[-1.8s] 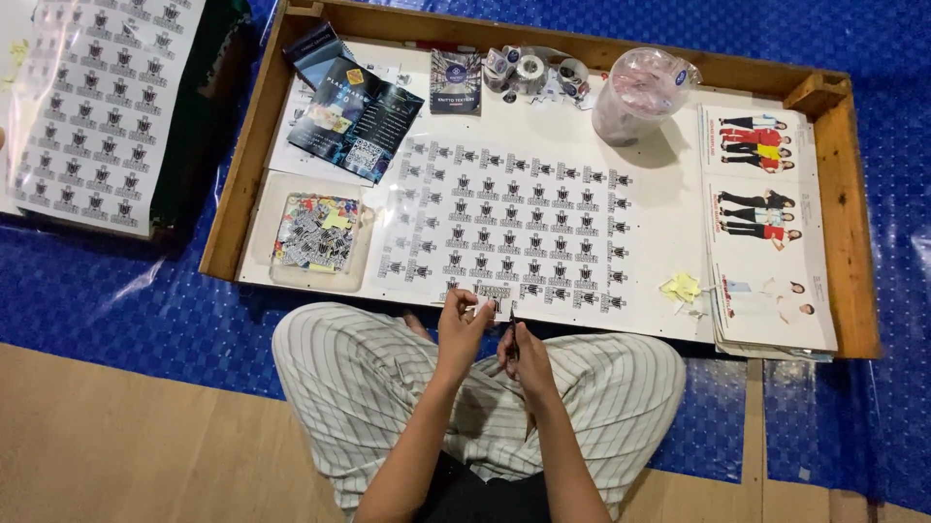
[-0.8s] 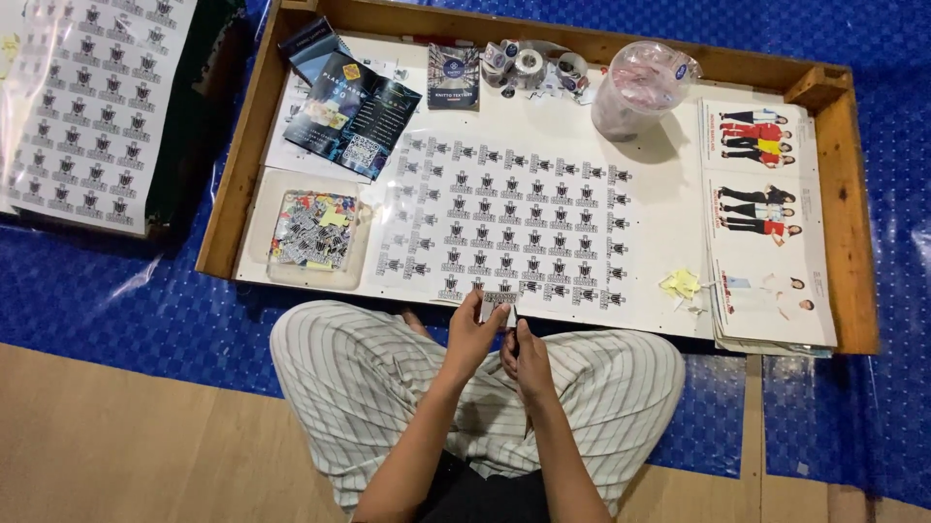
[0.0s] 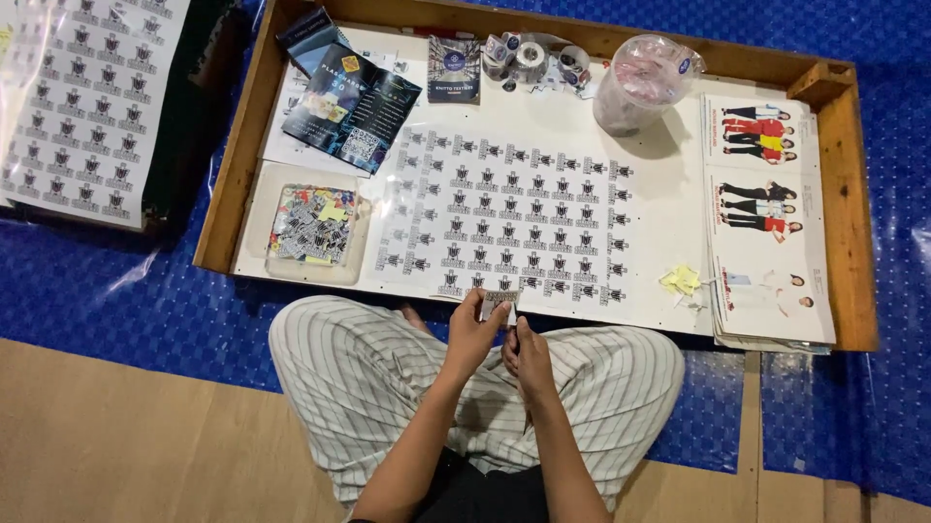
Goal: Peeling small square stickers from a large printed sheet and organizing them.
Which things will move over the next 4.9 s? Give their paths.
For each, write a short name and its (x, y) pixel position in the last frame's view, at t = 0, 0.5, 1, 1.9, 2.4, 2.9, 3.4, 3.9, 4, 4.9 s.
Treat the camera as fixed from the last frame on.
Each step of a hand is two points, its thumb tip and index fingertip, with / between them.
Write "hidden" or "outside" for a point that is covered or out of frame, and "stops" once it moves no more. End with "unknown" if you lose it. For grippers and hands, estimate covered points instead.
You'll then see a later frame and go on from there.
small white sticker with black logo: (500, 307) (501, 308) (516, 326) (523, 325) (521, 326) (523, 325) (524, 326) (523, 326) stops
small black snips: (516, 330) (517, 328) (520, 346) stops
left hand: (507, 303)/(494, 307) (510, 310)/(506, 288) (510, 311)/(502, 307) (516, 309)/(509, 304) (515, 311)/(508, 306) (517, 309)/(511, 300) stops

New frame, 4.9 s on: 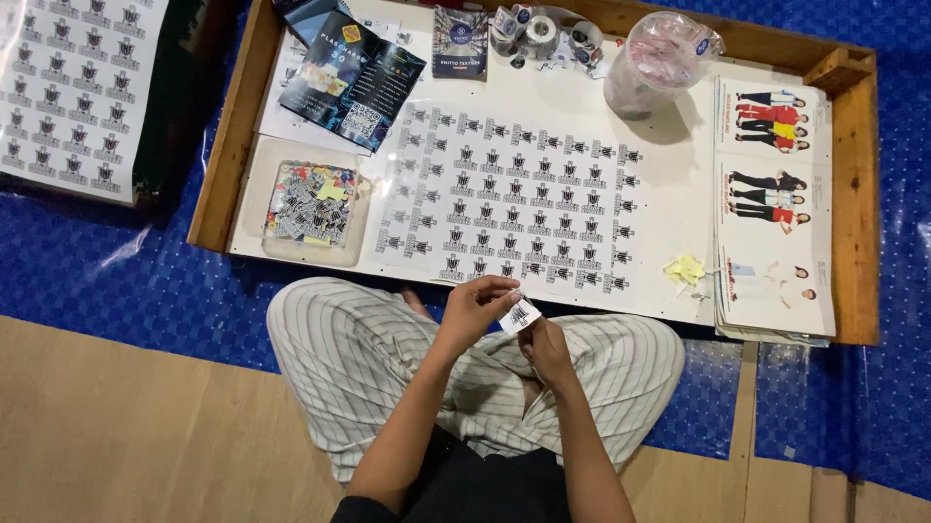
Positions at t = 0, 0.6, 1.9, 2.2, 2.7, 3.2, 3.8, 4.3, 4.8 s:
small black snips: (527, 334) (527, 335) (530, 322) stops

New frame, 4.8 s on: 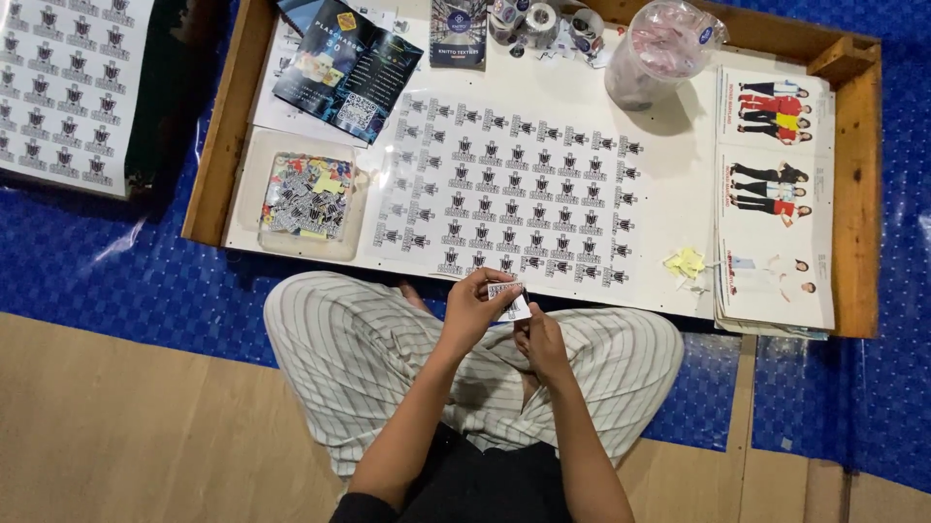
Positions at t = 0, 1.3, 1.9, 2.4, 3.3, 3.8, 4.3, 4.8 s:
small white sticker with black logo: (509, 301) (503, 298) (506, 299) (514, 300) (510, 303) (512, 303) (501, 297) (493, 276)
small black snips: (527, 307) (522, 308) (525, 308) (531, 306) (527, 308) (527, 307) (545, 294) (530, 289)
left hand: (518, 292)/(512, 283) (512, 295)/(510, 283) (517, 290)/(511, 282) (522, 288)/(514, 280) (521, 294)/(515, 284) (521, 292)/(518, 282) (514, 292)/(508, 278) (509, 271)/(494, 252)
right hand: (539, 303)/(524, 333) (532, 303)/(530, 338) (536, 302)/(526, 337) (536, 293)/(523, 340) (537, 297)/(521, 338) (537, 296)/(521, 340) (556, 288)/(529, 306) (512, 295)/(511, 294)

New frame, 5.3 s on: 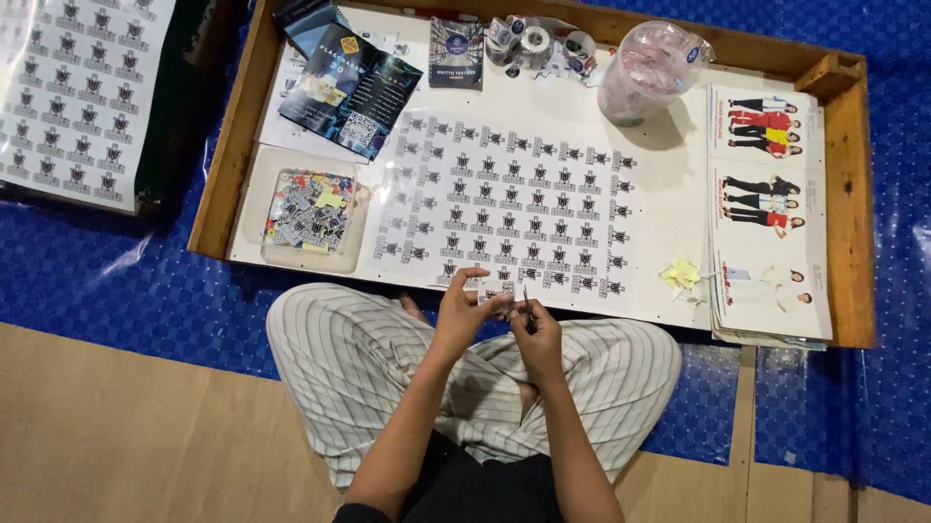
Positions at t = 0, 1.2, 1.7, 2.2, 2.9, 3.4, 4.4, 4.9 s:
left hand: (509, 297)/(489, 274) (508, 296)/(499, 279) (516, 305)/(503, 286) (521, 304)/(507, 292) (518, 304)/(505, 288) (517, 306)/(511, 285) stops
right hand: (514, 313)/(511, 314) (526, 314)/(512, 340) (538, 313)/(517, 340) stops

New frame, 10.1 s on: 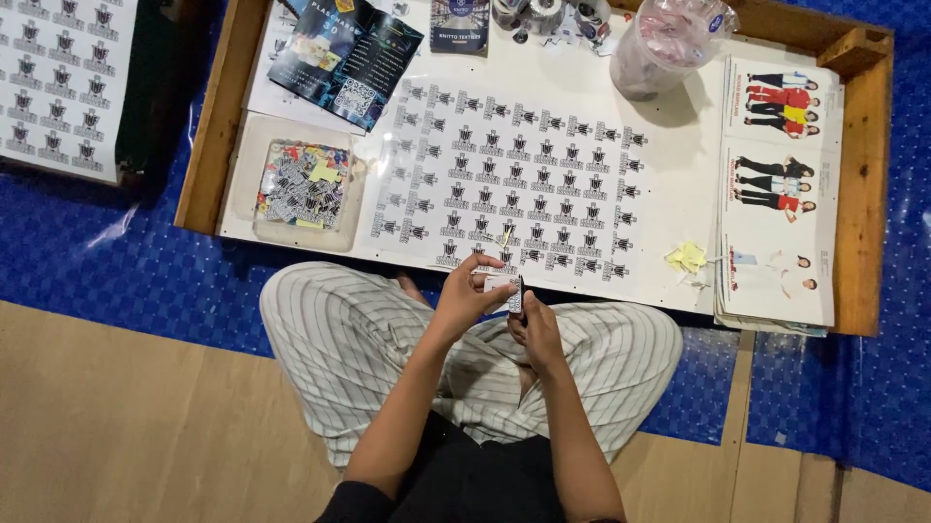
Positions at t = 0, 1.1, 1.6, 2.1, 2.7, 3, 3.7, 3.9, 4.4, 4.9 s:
small white sticker with black logo: (503, 291) (494, 281) (489, 273) (493, 267) (491, 266) (492, 267) (490, 262) (488, 256) (443, 233) (442, 237)
small black snips: (522, 299) (521, 300) (520, 300) (518, 297) (517, 295) (517, 292) (515, 288) (514, 282) (509, 246) (616, 235)
left hand: (513, 290)/(501, 268) (508, 285)/(497, 262) (503, 280)/(491, 256) (507, 279)/(491, 255) (508, 277)/(492, 255) (509, 274)/(492, 254) (506, 276)/(494, 251) (504, 270)/(491, 245) (459, 235)/(444, 225) (455, 241)/(443, 230)
right hand: (535, 291)/(520, 322) (532, 294)/(522, 323) (531, 294)/(521, 324) (530, 294)/(520, 324) (529, 291)/(517, 323) (531, 290)/(517, 319) (527, 289)/(519, 321) (525, 283)/(516, 315) (494, 246)/(508, 248) (609, 239)/(612, 243)

